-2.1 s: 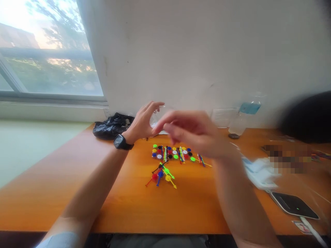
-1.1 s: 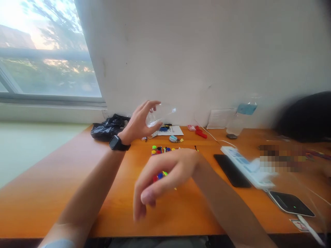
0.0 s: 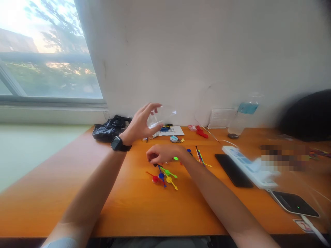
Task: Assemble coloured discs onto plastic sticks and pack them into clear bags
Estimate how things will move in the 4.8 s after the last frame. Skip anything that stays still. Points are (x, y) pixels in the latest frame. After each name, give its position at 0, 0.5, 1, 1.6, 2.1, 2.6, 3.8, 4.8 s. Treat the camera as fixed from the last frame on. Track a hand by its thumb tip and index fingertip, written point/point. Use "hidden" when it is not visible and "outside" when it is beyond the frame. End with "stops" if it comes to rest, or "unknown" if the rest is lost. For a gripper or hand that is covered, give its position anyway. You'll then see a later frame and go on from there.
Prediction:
clear plastic bag: (162, 117) (159, 115) (158, 118) (159, 118) (159, 118) (159, 119) (165, 130) (143, 139)
black stick with black disc: (156, 165) (163, 158) (175, 110) (161, 121) (157, 122) (153, 129) (166, 131) (140, 149)
left hand: (163, 125)/(163, 107) (162, 124)/(161, 104) (164, 126)/(162, 106) (166, 126)/(166, 105) (166, 126)/(166, 105) (169, 131)/(168, 104) (168, 140)/(168, 135) (153, 153)/(147, 152)
right hand: (155, 164)/(153, 164) (156, 151)/(158, 154) (195, 108)/(191, 109) (175, 116)/(169, 117) (169, 125)/(163, 117) (167, 126)/(166, 128) (167, 129)/(169, 129) (163, 162)/(165, 166)

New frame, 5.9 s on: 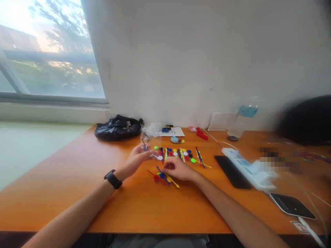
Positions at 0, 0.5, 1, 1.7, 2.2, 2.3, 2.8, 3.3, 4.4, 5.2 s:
clear plastic bag: (152, 141) (154, 140) (153, 139) (157, 147) (157, 149) (157, 149) (158, 151) (158, 153) (160, 155) (161, 157)
green stick with green disc: hidden hidden (165, 166) (193, 135) (180, 140) (177, 142) (167, 148) (161, 156) (160, 158) (159, 162)
left hand: (154, 151)/(151, 148) (153, 149)/(151, 145) (150, 146)/(151, 143) (153, 148)/(153, 147) (153, 147)/(154, 146) (152, 147)/(153, 145) (151, 145)/(154, 148) (152, 146)/(155, 152) (157, 152)/(159, 153) (159, 155)/(161, 154)
right hand: (162, 170)/(165, 172) (166, 172)/(166, 172) (168, 168)/(169, 170) (194, 134)/(198, 129) (185, 137)/(187, 137) (183, 140)/(183, 139) (179, 147)/(174, 146) (173, 156)/(167, 148) stops

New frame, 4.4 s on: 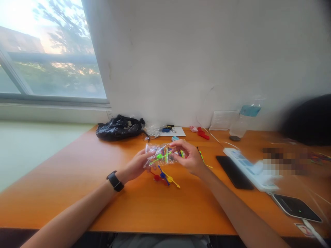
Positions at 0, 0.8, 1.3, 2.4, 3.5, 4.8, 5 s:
clear plastic bag: (160, 154) (161, 156) (162, 156) (165, 152) (164, 149) (163, 151) (163, 152)
green stick with green disc: (159, 157) (158, 161) (155, 162) (166, 162) (160, 162) stops
left hand: (157, 152)/(159, 153) (159, 155)/(161, 154) (159, 155)/(160, 153) (159, 160)/(163, 154) (155, 149)/(156, 154) (153, 146)/(153, 155) (152, 146)/(152, 155)
right hand: (172, 153)/(170, 147) (173, 155)/(169, 147) (174, 151)/(169, 144) (180, 144)/(179, 140) (180, 145)/(184, 138) (160, 170)/(162, 174) (159, 171)/(159, 177)

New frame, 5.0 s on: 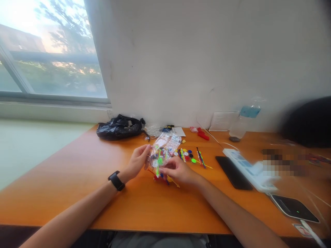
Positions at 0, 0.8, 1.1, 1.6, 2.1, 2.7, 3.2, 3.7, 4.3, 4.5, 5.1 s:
clear plastic bag: (163, 152) (158, 149) (155, 147) (152, 146) (151, 147) (152, 149) (155, 150) (158, 153) stops
green stick with green disc: (160, 161) (157, 159) (152, 160) (150, 157) (149, 156) (150, 157) (150, 159) (151, 161) stops
yellow stick with yellow disc: (170, 179) hidden hidden hidden (172, 178) (172, 160) (179, 142) (176, 145) (168, 149) (166, 149) (160, 155)
left hand: (153, 145)/(152, 155) (165, 167)/(162, 154) (163, 163)/(160, 149) (160, 159)/(154, 144) (160, 158)/(154, 143) (161, 161)/(156, 142) (159, 161)/(155, 144) (158, 165)/(157, 147) (158, 164)/(158, 149) stops
right hand: (159, 171)/(159, 176) (161, 169)/(160, 173) (160, 170)/(156, 164) (165, 174)/(157, 168) (164, 169)/(159, 164) (172, 150)/(172, 148) (188, 142)/(188, 141) (186, 153)/(185, 150) (178, 150)/(176, 149) (177, 150)/(174, 150) (171, 155)/(168, 157)

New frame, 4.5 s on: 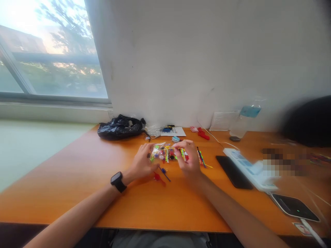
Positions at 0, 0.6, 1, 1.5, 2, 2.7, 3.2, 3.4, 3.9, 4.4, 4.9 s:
clear plastic bag: (160, 152) (160, 153) (161, 155) (160, 155) (160, 155) (162, 155) (162, 158) (162, 161) (150, 143) (146, 141) (143, 140)
green stick with green disc: (153, 159) (152, 160) (153, 163) (152, 162) (152, 162) (159, 164) (162, 169) (163, 172) (153, 152) (151, 150) (149, 152)
yellow stick with yellow disc: (167, 149) (160, 154) (160, 158) (158, 159) (156, 161) (160, 158) (162, 163) (163, 165) (148, 148) (146, 147) (143, 146)
blue stick with blue disc: (163, 171) (163, 171) (163, 171) (163, 171) (163, 171) (163, 171) (163, 171) (163, 171) (163, 171) (163, 161) (169, 152)
left hand: (157, 162)/(158, 148) (158, 163)/(160, 149) (157, 167)/(162, 151) (157, 165)/(161, 150) (156, 165)/(161, 150) (164, 169)/(161, 150) (165, 175)/(167, 167) (164, 179)/(167, 167) (158, 155)/(157, 146) (157, 150)/(155, 147) (152, 145)/(152, 146)
right hand: (177, 149)/(174, 149) (172, 155)/(168, 156) (173, 158)/(169, 159) (170, 153)/(168, 154) (172, 154)/(169, 155) (173, 155)/(169, 159) (174, 156)/(171, 158) (178, 155)/(176, 161) (166, 164)/(166, 164) (164, 162)/(161, 162) (170, 154)/(167, 149)

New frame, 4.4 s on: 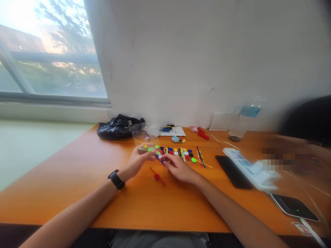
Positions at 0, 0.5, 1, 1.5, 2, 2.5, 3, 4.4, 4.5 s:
clear plastic bag: (146, 141) (143, 140) (151, 149) (152, 151) (152, 153) (156, 156) stops
green stick with green disc: (151, 149) (148, 152) hidden hidden hidden (159, 168) stops
yellow stick with yellow disc: (145, 147) (142, 146) (149, 151) (150, 153) (151, 154) (155, 158) stops
blue stick with blue disc: (162, 161) (169, 152) (169, 122) (167, 121) (176, 118) (167, 124) (162, 130) (165, 144) (165, 146)
left hand: (156, 150)/(154, 147) (151, 144)/(152, 146) (157, 151)/(157, 153) (160, 154)/(159, 156) (161, 155)/(160, 157) (163, 159)/(163, 156) stops
right hand: (163, 162)/(160, 162) (170, 154)/(167, 149) (169, 133)/(176, 125) (167, 121)/(164, 121) (173, 121)/(171, 121) (164, 128)/(167, 129) (161, 135)/(161, 135) (165, 138)/(165, 141) (167, 140)/(165, 142)

